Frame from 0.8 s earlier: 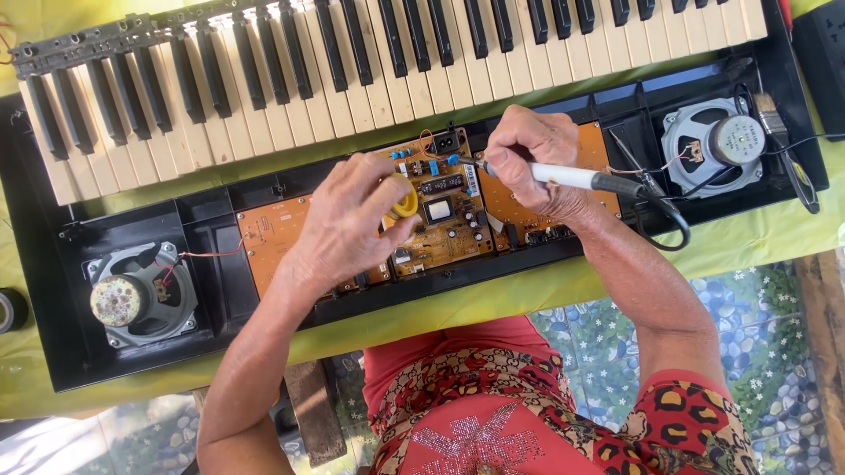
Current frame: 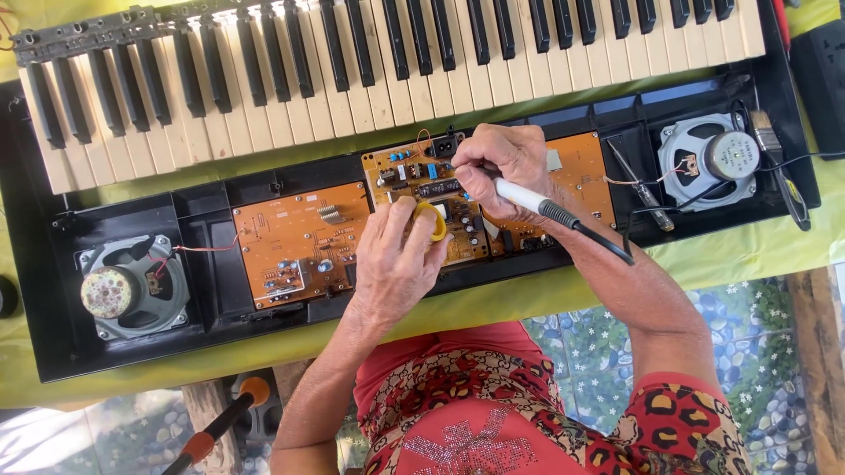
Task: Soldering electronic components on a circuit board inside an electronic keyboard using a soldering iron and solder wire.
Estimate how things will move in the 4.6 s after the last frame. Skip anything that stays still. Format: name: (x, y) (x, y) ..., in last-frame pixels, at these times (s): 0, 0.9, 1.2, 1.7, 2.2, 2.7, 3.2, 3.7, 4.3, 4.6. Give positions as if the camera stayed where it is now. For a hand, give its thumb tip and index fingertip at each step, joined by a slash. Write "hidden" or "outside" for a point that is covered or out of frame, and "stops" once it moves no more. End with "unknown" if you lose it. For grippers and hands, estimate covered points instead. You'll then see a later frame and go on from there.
white soldering iron: (523, 197) (518, 195) (516, 193) (533, 192) (519, 197) (531, 191) (521, 195) (527, 178) (534, 183) (528, 186)
yellow solder wire spool: (432, 222) (431, 207) (437, 214) (443, 218) (445, 217) (446, 218) (451, 215) stops
left hand: (443, 228)/(432, 217) (446, 211)/(431, 199) (452, 220)/(437, 208) (457, 223)/(439, 210) (460, 220)/(439, 212) (462, 220)/(438, 212) (467, 216)/(444, 210) (479, 228)/(454, 219) (470, 226)/(446, 219) (474, 222)/(447, 217)
right hand: (454, 163)/(459, 168) (453, 161)/(456, 165) (451, 160)/(454, 163) (465, 159)/(468, 168) (456, 162)/(461, 170) (461, 155)/(468, 165) (455, 161)/(462, 169) (465, 145)/(461, 150) (466, 151)/(466, 156) (461, 155)/(464, 158)

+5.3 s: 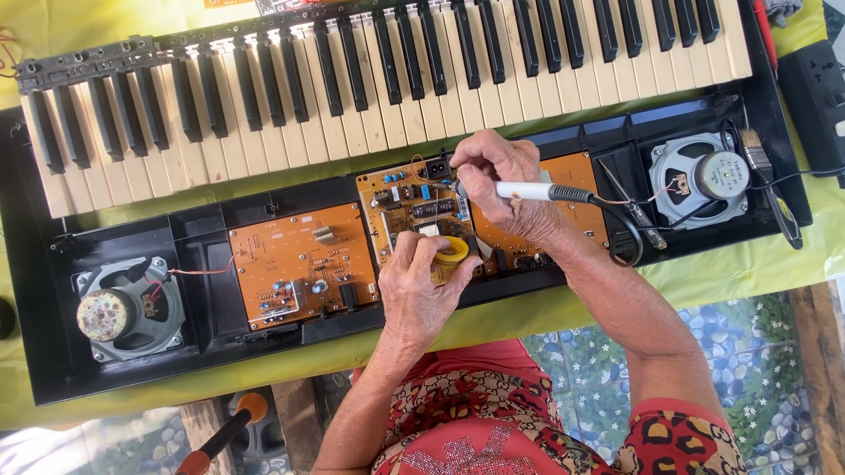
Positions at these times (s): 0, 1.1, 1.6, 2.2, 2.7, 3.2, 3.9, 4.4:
white soldering iron: (524, 191) (536, 201) (517, 211) (488, 248) (499, 231) (503, 218) stops
yellow solder wire spool: (450, 251) (422, 265) (405, 258) (397, 248) (379, 236) (348, 251) (360, 238) (363, 246)
left hand: (471, 252)/(445, 247) (443, 267)/(421, 259) (425, 258)/(403, 254) (416, 248)/(394, 245) (399, 236)/(376, 230) (371, 256)/(347, 246) (377, 247)/(360, 232) (378, 255)/(364, 240)
right hand: (462, 160)/(458, 164) (463, 176)/(462, 170) (444, 193)/(447, 180) (423, 219)/(419, 218) (435, 200)/(424, 205) (433, 196)/(425, 195) (426, 205)/(420, 203) (428, 198)/(429, 206)

